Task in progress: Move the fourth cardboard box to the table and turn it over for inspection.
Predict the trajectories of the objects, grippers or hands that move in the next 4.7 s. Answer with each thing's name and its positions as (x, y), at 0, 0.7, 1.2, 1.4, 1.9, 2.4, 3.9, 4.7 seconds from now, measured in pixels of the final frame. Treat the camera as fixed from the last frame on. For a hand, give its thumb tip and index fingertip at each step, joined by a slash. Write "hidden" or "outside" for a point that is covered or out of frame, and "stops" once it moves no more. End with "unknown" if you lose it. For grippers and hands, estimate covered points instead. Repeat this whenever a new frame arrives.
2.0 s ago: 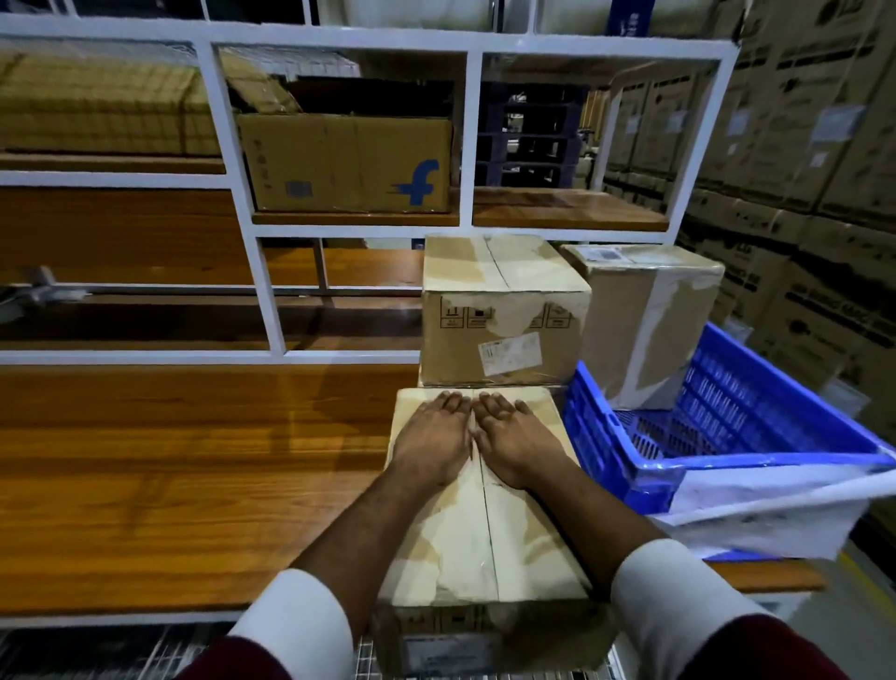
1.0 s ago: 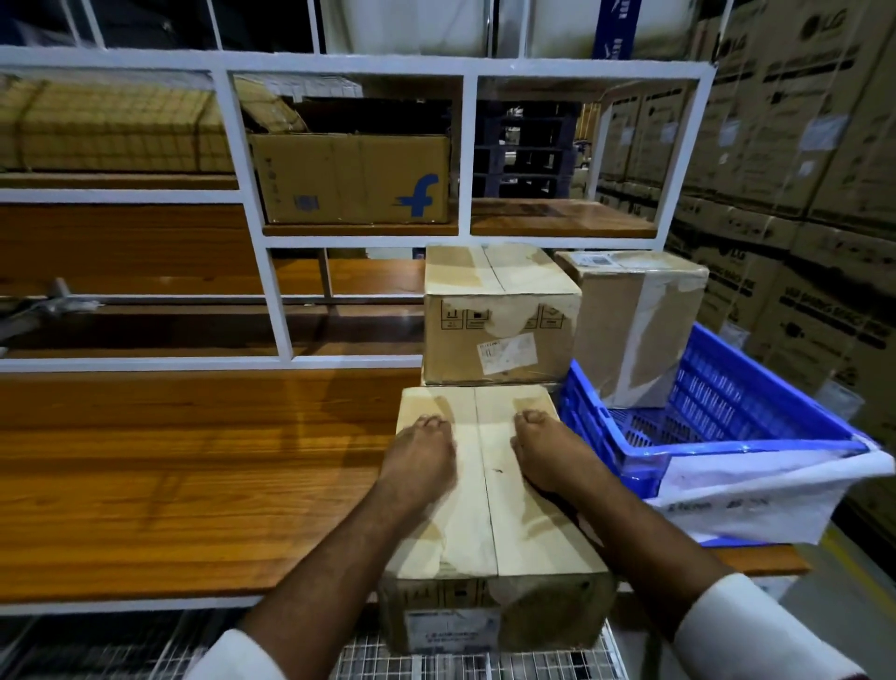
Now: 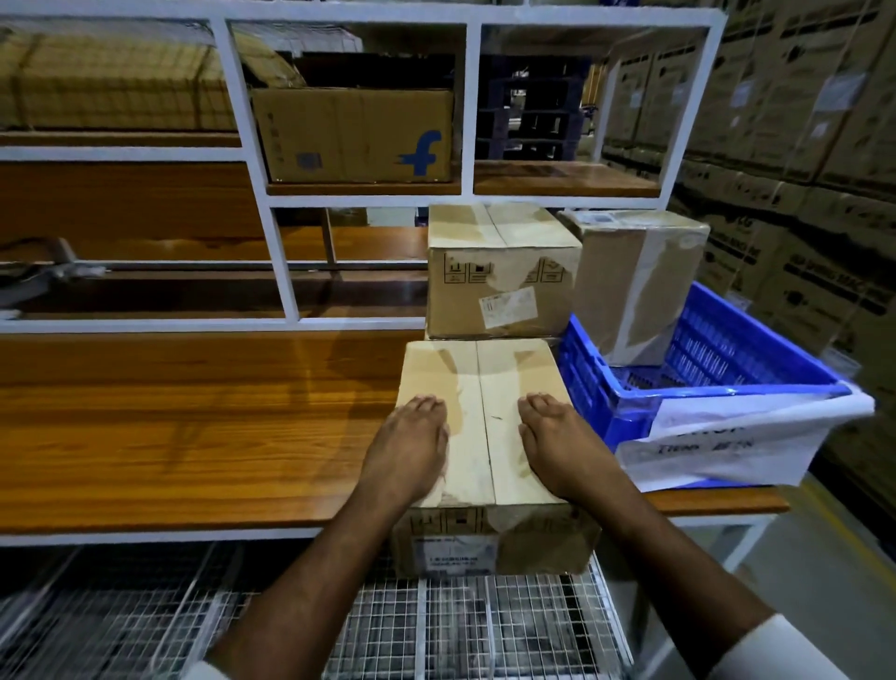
torn Pico cardboard box: (490, 456) (491, 458) (491, 458) (493, 456) (494, 458) (480, 430) (496, 439) (497, 443)
left hand: (446, 417)/(444, 390) (466, 454)/(469, 419) (484, 488)/(489, 445) (467, 484)/(471, 443) (421, 467)/(424, 434) (443, 378)/(465, 384) (461, 324)/(455, 311) (473, 352)/(469, 339)
right hand: (524, 419)/(522, 396) (515, 455)/(507, 427) (495, 494)/(487, 457) (510, 496)/(500, 455) (543, 514)/(577, 458) (448, 446)/(457, 367) (494, 324)/(502, 307) (508, 350)/(511, 341)

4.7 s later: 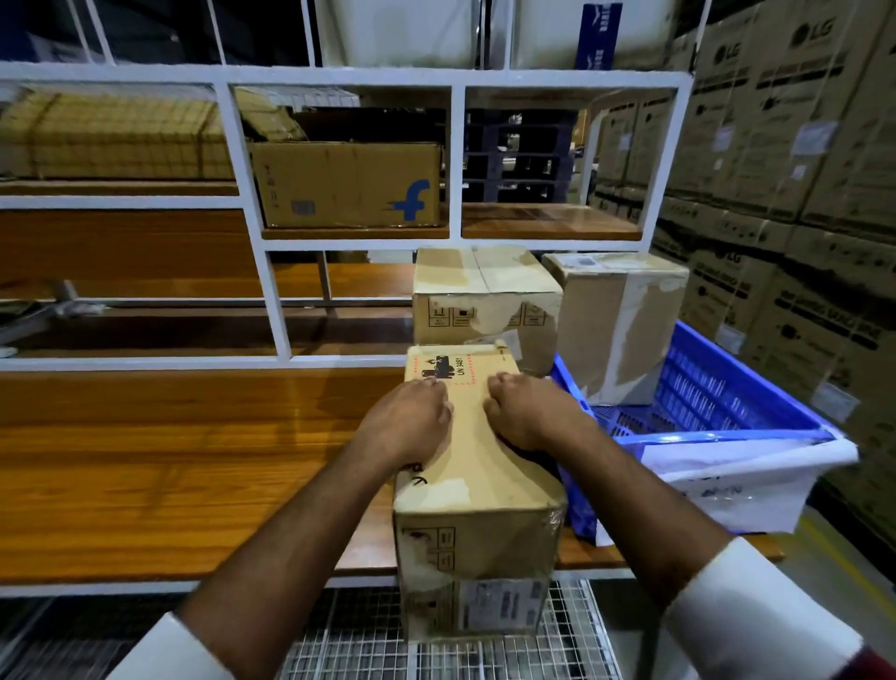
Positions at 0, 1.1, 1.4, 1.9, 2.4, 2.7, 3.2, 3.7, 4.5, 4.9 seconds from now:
left hand: (451, 399)/(449, 384) (435, 454)/(442, 416) (477, 481)/(477, 433) (423, 480)/(412, 432) (409, 466)/(393, 437) (386, 446)/(404, 450) (395, 471)/(393, 436) (464, 408)/(462, 383) (449, 419)/(447, 396) (459, 431)/(457, 406)
right hand: (487, 396)/(492, 385) (507, 448)/(508, 411) (473, 485)/(472, 442) (512, 506)/(545, 444) (438, 525)/(492, 414) (398, 530)/(393, 438) (441, 475)/(447, 445) (466, 408)/(468, 383) (486, 415)/(485, 396) (481, 430)/(482, 405)

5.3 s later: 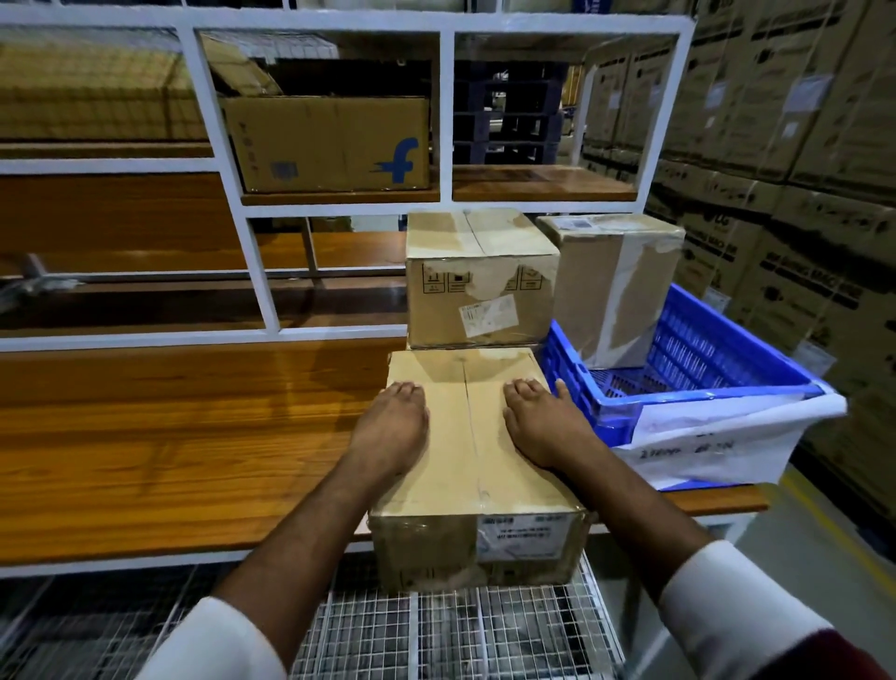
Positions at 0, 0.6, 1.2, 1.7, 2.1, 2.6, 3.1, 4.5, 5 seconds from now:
torn Pico cardboard box: (475, 470) (477, 470) (474, 471) (477, 473) (465, 448) (484, 449) (492, 450) stops
left hand: (428, 406)/(424, 380) (437, 444)/(437, 410) (471, 476)/(479, 439) (403, 470)/(404, 433) (394, 471)/(373, 443) (418, 409)/(426, 378) (471, 343)/(467, 312) (459, 416)/(435, 339) (456, 374)/(432, 329)
right hand: (508, 405)/(507, 381) (517, 442)/(513, 412) (487, 479)/(479, 443) (539, 489)/(567, 454) (481, 483)/(528, 395) (432, 441)/(440, 379) (468, 338)/(471, 314) (510, 413)/(521, 342) (493, 377)/(503, 327)

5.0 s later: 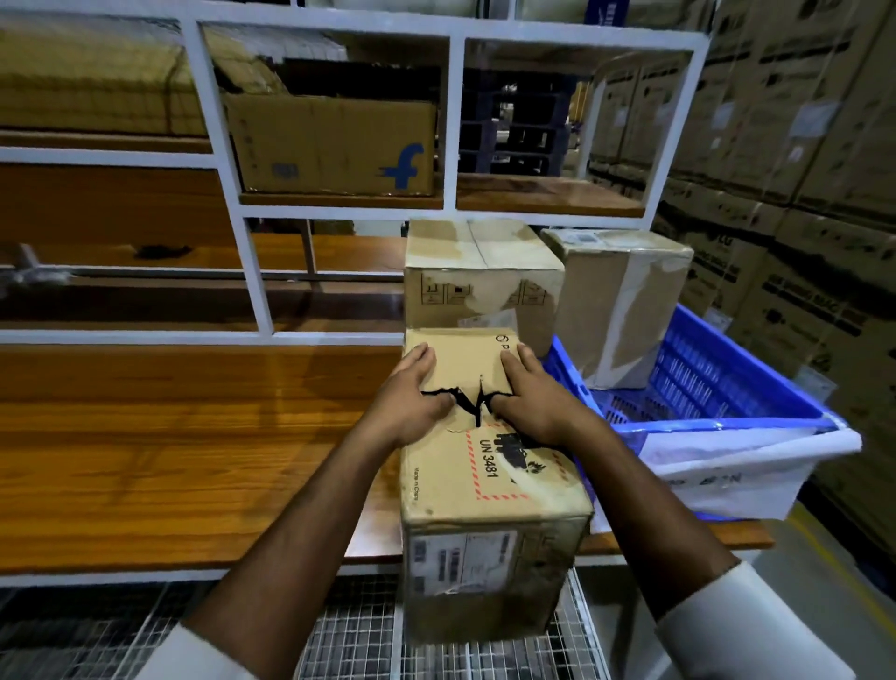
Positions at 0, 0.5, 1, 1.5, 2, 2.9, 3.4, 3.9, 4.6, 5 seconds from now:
torn Pico cardboard box: (487, 484) (487, 462) (487, 461) (482, 443) (486, 432) (488, 439) (488, 437) (488, 445) (486, 448) (431, 438)
left hand: (452, 394)/(429, 344) (432, 331)/(425, 341) (452, 326)/(409, 243) (463, 385)/(431, 368) (477, 303)/(480, 293) (475, 325)/(476, 310) (457, 345)/(460, 325) (488, 363)/(488, 336) (451, 411)/(434, 348) (441, 419)/(476, 314)
right hand: (491, 399)/(504, 346) (483, 341)/(493, 348) (515, 365)/(567, 243) (503, 405)/(553, 341) (475, 303)/(471, 285) (487, 327)/(477, 311) (512, 345)/(508, 333) (494, 365)/(483, 337) (515, 431)/(541, 353) (437, 419)/(479, 343)

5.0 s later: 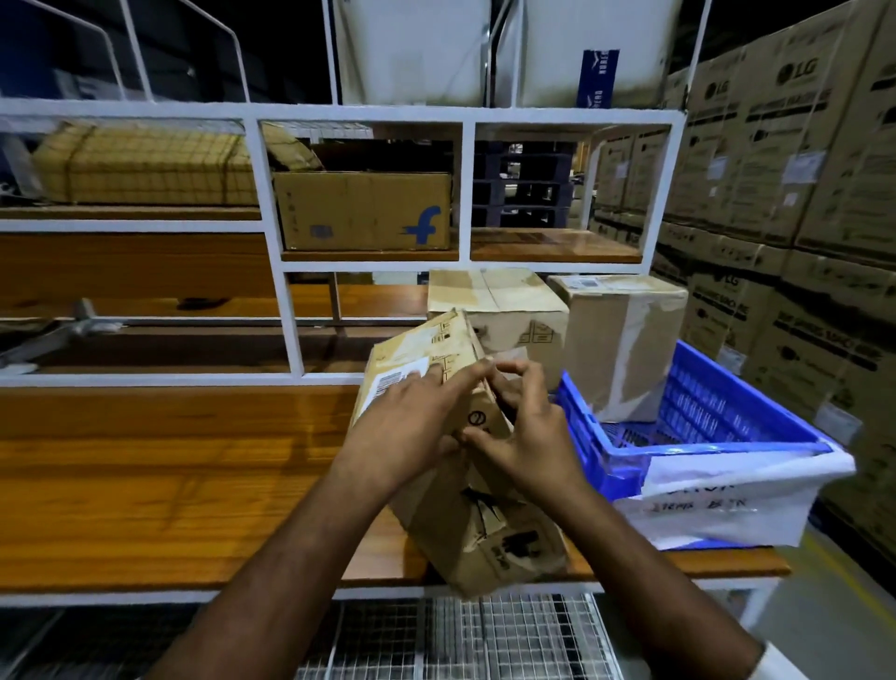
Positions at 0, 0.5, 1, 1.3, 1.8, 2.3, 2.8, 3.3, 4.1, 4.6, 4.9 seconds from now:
torn Pico cardboard box: (455, 451) (439, 484) (440, 490) (437, 490) (481, 454) (471, 454) (473, 449) (473, 454) (474, 460) stops
left hand: (463, 437)/(491, 346) (371, 516)/(348, 465) (503, 527)/(531, 461) (541, 525)/(561, 478) (461, 430)/(435, 381) (455, 348)/(454, 338) (460, 336)/(464, 329) (461, 353)/(468, 345) (455, 371)/(459, 361) (441, 390)/(445, 370) (471, 398)/(475, 378)
right hand: (460, 436)/(494, 370) (497, 526)/(486, 449) (540, 534)/(565, 474) (525, 552)/(543, 501) (487, 441)/(474, 375) (467, 353)/(472, 351) (465, 338)/(464, 329) (479, 349)/(470, 341) (484, 368)/(477, 353) (504, 391)/(499, 379) (483, 391)/(473, 383)

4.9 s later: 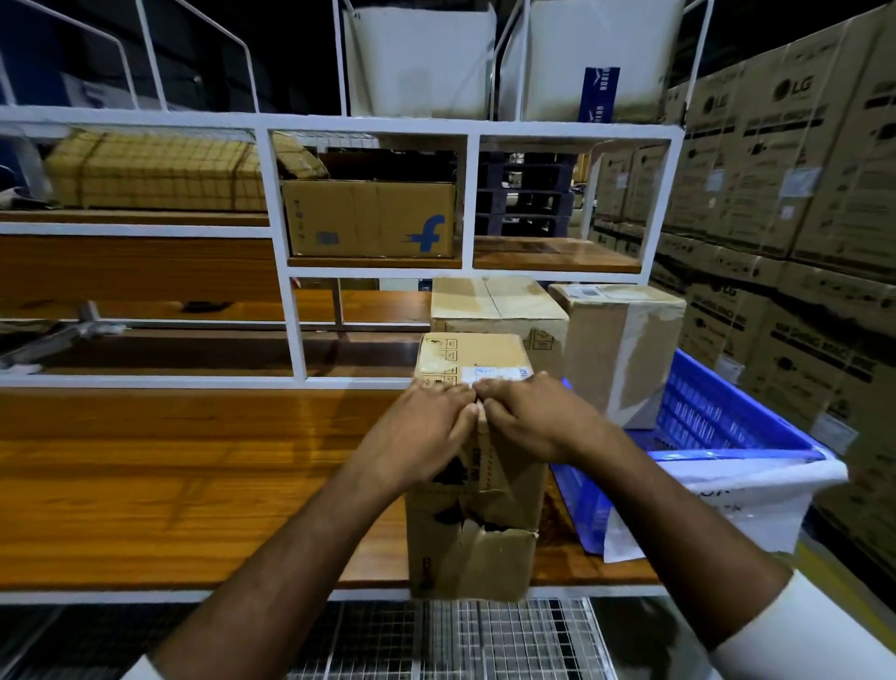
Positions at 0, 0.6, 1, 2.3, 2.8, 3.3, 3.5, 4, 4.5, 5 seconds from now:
torn Pico cardboard box: (475, 467) (472, 466) (473, 479) (475, 463) (492, 392) (446, 446) (449, 452) (437, 439) (431, 473) (431, 471)
left hand: (475, 401)/(479, 382) (421, 440)/(452, 397) (371, 408)/(393, 374) (430, 453)/(413, 375) (444, 432)/(439, 347) (506, 440)/(530, 374) (523, 427)/(566, 378) (459, 411)/(503, 348) (369, 479)/(335, 428) (498, 473)/(536, 408)
right hand: (486, 395)/(476, 387) (506, 389)/(501, 376) (488, 405)/(512, 400) (531, 457)/(542, 363) (566, 428)/(585, 312) (513, 448)/(529, 367) (535, 459)/(573, 375) (504, 536)/(539, 443) (490, 462)/(488, 407) (542, 510)/(566, 451)

